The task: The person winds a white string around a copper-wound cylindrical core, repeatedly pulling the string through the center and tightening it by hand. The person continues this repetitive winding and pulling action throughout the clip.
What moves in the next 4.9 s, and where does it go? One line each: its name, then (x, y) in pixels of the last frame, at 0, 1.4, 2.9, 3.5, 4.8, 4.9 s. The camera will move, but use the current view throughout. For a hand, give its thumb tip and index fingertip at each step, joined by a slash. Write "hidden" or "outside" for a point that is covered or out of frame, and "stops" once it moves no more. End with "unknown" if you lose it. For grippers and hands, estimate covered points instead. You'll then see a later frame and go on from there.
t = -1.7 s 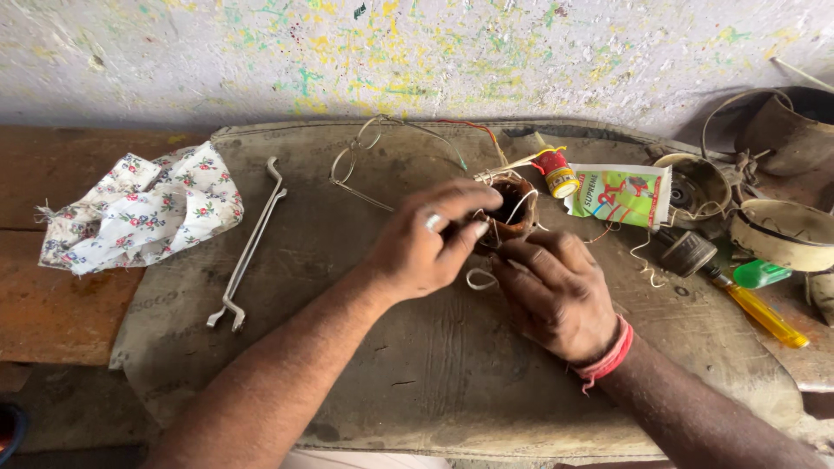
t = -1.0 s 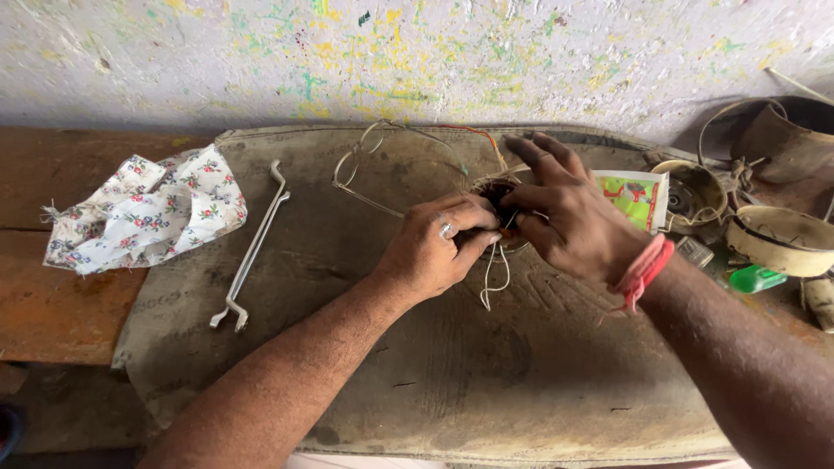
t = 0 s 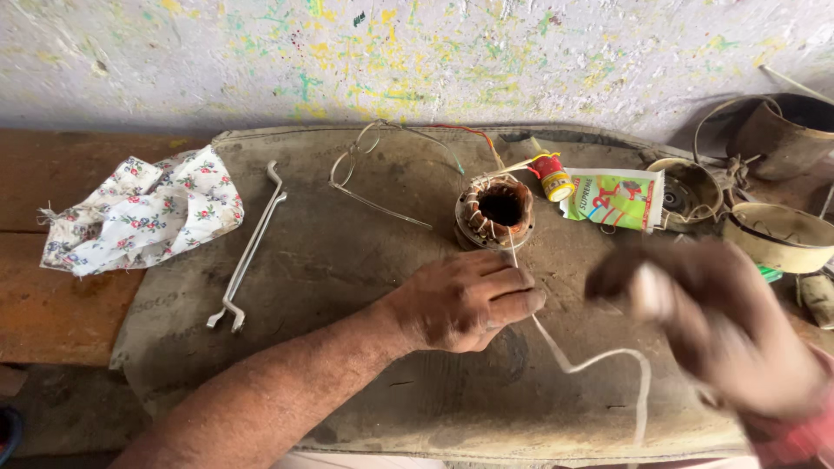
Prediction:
white string: (563, 362) (529, 288) (517, 299) (520, 300) (569, 228) (571, 233)
left hand: (517, 318)/(543, 301) (507, 268)/(501, 217) (505, 259)/(540, 145) (498, 268)/(543, 144) (469, 295)/(472, 289) (465, 286)/(470, 281)
right hand: (606, 290)/(599, 311) (522, 154)/(525, 179) (552, 175)/(543, 192) (550, 180)/(539, 198) (700, 91)/(663, 128) (679, 97)/(644, 132)

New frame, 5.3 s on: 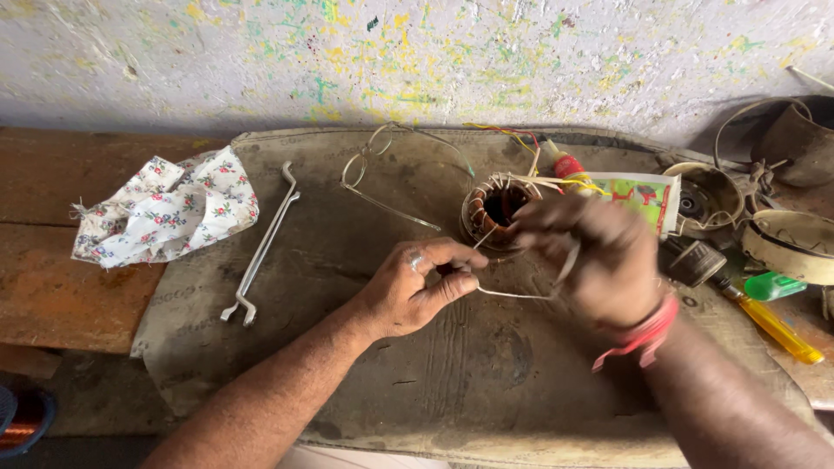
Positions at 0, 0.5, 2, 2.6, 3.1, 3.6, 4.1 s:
white string: (515, 294) (470, 242) (514, 309) (500, 304) (497, 306) (492, 308) (523, 208)
left hand: (471, 277)/(479, 263) (462, 268)/(463, 270) (469, 276)/(464, 279) (468, 277)/(462, 276) (466, 271)/(461, 263) (468, 274)/(463, 272) (467, 279)/(466, 274)
right hand: (536, 244)/(534, 226) (487, 310)/(469, 283) (516, 276)/(527, 273) (490, 263)/(500, 249) (526, 217)/(515, 193) (498, 191)/(514, 175) (648, 78)/(660, 79)

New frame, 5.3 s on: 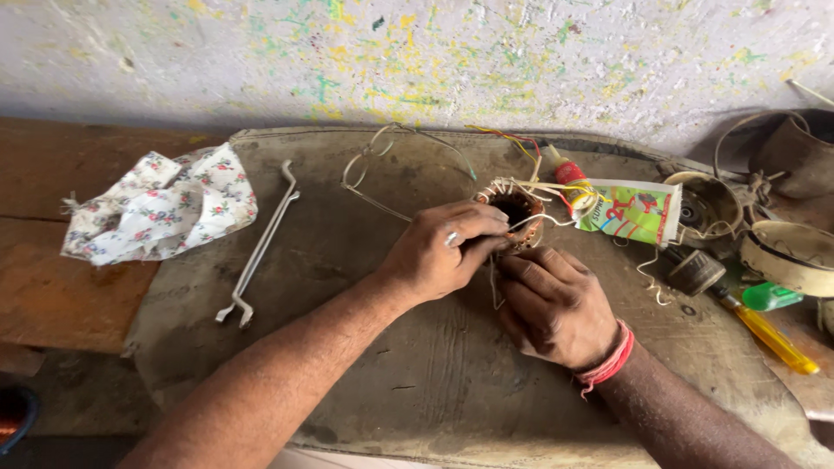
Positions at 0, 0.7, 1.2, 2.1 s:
white string: (521, 224) (499, 274) (574, 151) (534, 208)
right hand: (509, 306)/(501, 284) (522, 229)/(493, 197) (663, 53)/(661, 60) (569, 112)/(576, 113)

